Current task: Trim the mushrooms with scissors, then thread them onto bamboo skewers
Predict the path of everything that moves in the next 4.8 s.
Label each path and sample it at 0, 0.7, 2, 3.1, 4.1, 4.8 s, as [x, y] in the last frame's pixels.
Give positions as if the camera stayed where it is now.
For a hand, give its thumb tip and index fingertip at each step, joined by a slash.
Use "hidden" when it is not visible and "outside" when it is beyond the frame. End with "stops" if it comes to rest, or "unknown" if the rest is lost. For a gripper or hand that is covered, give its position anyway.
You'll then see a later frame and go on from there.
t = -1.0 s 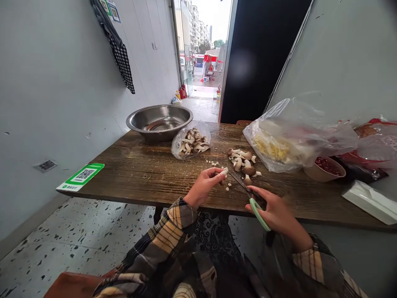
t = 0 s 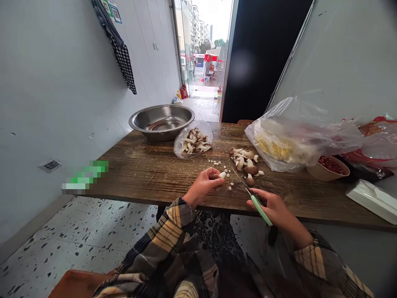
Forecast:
green-handled scissors: [253, 198] [251, 202] [249, 202] [244, 183] [274, 185] [272, 185]
brown-capped mushroom: [221, 175] [220, 179] [222, 177] [231, 185] hidden [207, 156]
left hand: [227, 180]/[221, 177] [222, 184]/[221, 180] [221, 180]/[220, 180] [232, 186]/[230, 187] unknown
right hand: [248, 201]/[247, 190] [250, 212]/[244, 193] [247, 211]/[243, 195] [238, 189]/[239, 176] [270, 185]/[271, 178] [268, 186]/[270, 177]

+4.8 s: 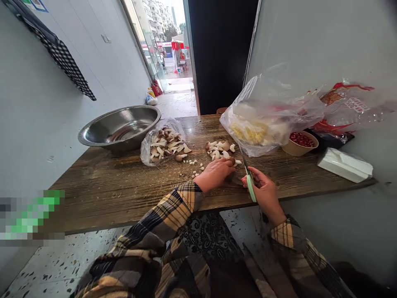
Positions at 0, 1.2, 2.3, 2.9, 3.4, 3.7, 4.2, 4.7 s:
green-handled scissors: [248, 176] [229, 197] [229, 196] [230, 196] [239, 185] [220, 180] [221, 177] [242, 175]
brown-capped mushroom: [231, 172] [197, 174] [200, 175] [198, 176] [201, 177] [209, 179] [211, 178] [165, 139]
left hand: [230, 175]/[236, 176] [200, 179]/[195, 168] [202, 181]/[196, 167] [201, 181]/[195, 167] [200, 183]/[200, 171] [210, 189]/[210, 170] [209, 186]/[214, 175] [170, 143]/[172, 140]
right hand: [244, 179]/[246, 168] [227, 207]/[222, 187] [227, 207]/[222, 187] [226, 204]/[223, 188] [230, 194]/[229, 178] [212, 187]/[215, 171] [214, 183]/[217, 168] [236, 175]/[240, 167]

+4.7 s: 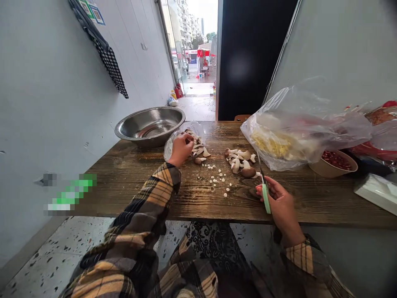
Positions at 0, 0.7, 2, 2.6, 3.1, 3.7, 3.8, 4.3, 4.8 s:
green-handled scissors: [264, 187] [262, 185] [243, 206] [253, 206] [252, 200] [243, 194] [245, 193] [241, 192] [247, 214]
brown-capped mushroom: [228, 153] [232, 149] [206, 195] [204, 194] [212, 198] [225, 205] [225, 200] [221, 195] [207, 188]
left hand: [193, 144]/[195, 141] [234, 152]/[236, 152] [222, 187]/[218, 189] [214, 183]/[212, 183] [220, 191]/[224, 181] [227, 208]/[232, 200] [227, 202]/[230, 193] [224, 196]/[225, 194] [214, 188]/[213, 184]
right hand: [259, 187]/[262, 178] [257, 187]/[260, 178] [239, 215]/[235, 196] [247, 212]/[246, 195] [245, 206]/[246, 190] [234, 204]/[237, 185] [234, 202]/[237, 184] [230, 201]/[236, 182] [243, 229]/[240, 199]

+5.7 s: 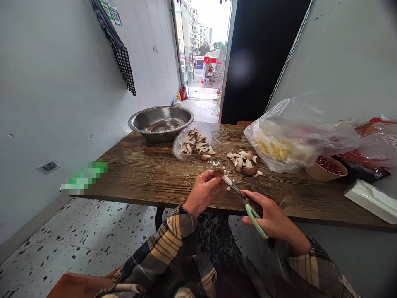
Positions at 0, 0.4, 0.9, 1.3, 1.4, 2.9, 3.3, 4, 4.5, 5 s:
green-handled scissors: [247, 203] [247, 204] [248, 204] [258, 204] [259, 197] [252, 185] [257, 184] [261, 181] [254, 184] [256, 187]
brown-capped mushroom: [220, 174] [220, 174] [220, 175] [216, 174] [221, 177] [227, 170] [195, 136] hidden hidden hidden
brown-capped mushroom: hidden hidden hidden hidden hidden [239, 163] [239, 163] [240, 157] [224, 151] [223, 149]
left hand: [222, 178]/[221, 175] [222, 178]/[221, 177] [223, 178]/[220, 180] [218, 177]/[216, 177] [222, 179]/[221, 179] [232, 171]/[226, 172] [200, 140]/[196, 132] [239, 162]/[237, 162] [227, 155]/[223, 155] [224, 153]/[225, 153]
right hand: [244, 219]/[240, 192] [243, 216]/[239, 192] [243, 211]/[240, 195] [252, 208]/[251, 193] [249, 200]/[250, 185] [245, 186]/[247, 176] [252, 185]/[255, 176] [254, 182]/[258, 175] [249, 188]/[251, 177] [249, 189]/[251, 179]

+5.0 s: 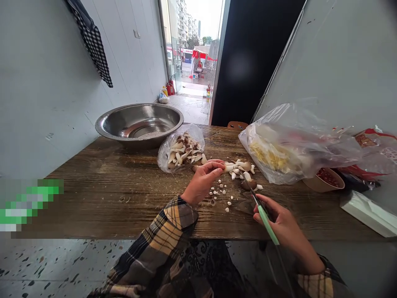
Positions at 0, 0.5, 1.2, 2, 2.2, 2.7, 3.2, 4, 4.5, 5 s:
green-handled scissors: [261, 209] [244, 180] [244, 179] [247, 176] [245, 186] [249, 198] [246, 196] [245, 197] [247, 198] [243, 179]
brown-capped mushroom: [225, 167] [229, 179] [219, 172] [220, 173] [219, 170] [220, 168] [220, 168] [219, 168] [217, 168] [222, 173]
left hand: [224, 172]/[225, 170] [228, 177]/[227, 173] [225, 174]/[222, 171] [226, 176]/[223, 175] [223, 173]/[221, 170] [223, 172]/[218, 168] [223, 172]/[218, 169] [223, 172]/[217, 170] [219, 171]/[214, 171] [224, 176]/[220, 173]
right hand: [254, 214]/[253, 197] [235, 188]/[242, 172] [235, 186]/[239, 174] [237, 184]/[238, 174] [238, 192]/[240, 177] [245, 207]/[244, 187] [242, 207]/[239, 186] [241, 203]/[239, 187] [244, 206]/[242, 189] [235, 185]/[239, 170]

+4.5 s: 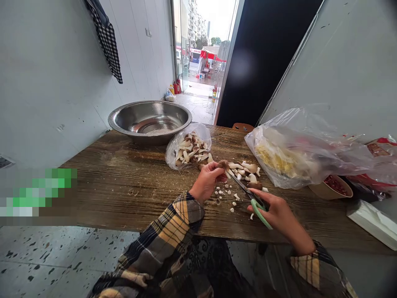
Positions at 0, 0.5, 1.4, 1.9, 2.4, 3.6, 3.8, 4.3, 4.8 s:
green-handled scissors: [252, 199] [249, 180] [241, 168] [244, 166] [264, 158] [260, 157] [260, 157] [280, 157] [280, 161]
brown-capped mushroom: [201, 167] [201, 167] [201, 167] [201, 167] [201, 167] [206, 145] hidden hidden hidden
brown-capped mushroom: [225, 167] [229, 172] [227, 176] [225, 166] [198, 137] hidden hidden hidden hidden
left hand: [227, 170]/[221, 170] [231, 175]/[228, 172] [232, 182]/[232, 172] [228, 167]/[225, 168] [198, 140]/[202, 133] [206, 144]/[206, 143] [201, 139]/[198, 136] [227, 160]/[225, 152] [232, 152]/[234, 150]
right hand: [249, 207]/[248, 190] [242, 185]/[246, 171] [237, 171]/[238, 160] [240, 170]/[242, 158] [259, 159]/[262, 152] [255, 159]/[257, 153] [256, 159]/[258, 153] [274, 159]/[278, 153] [275, 162]/[279, 156]

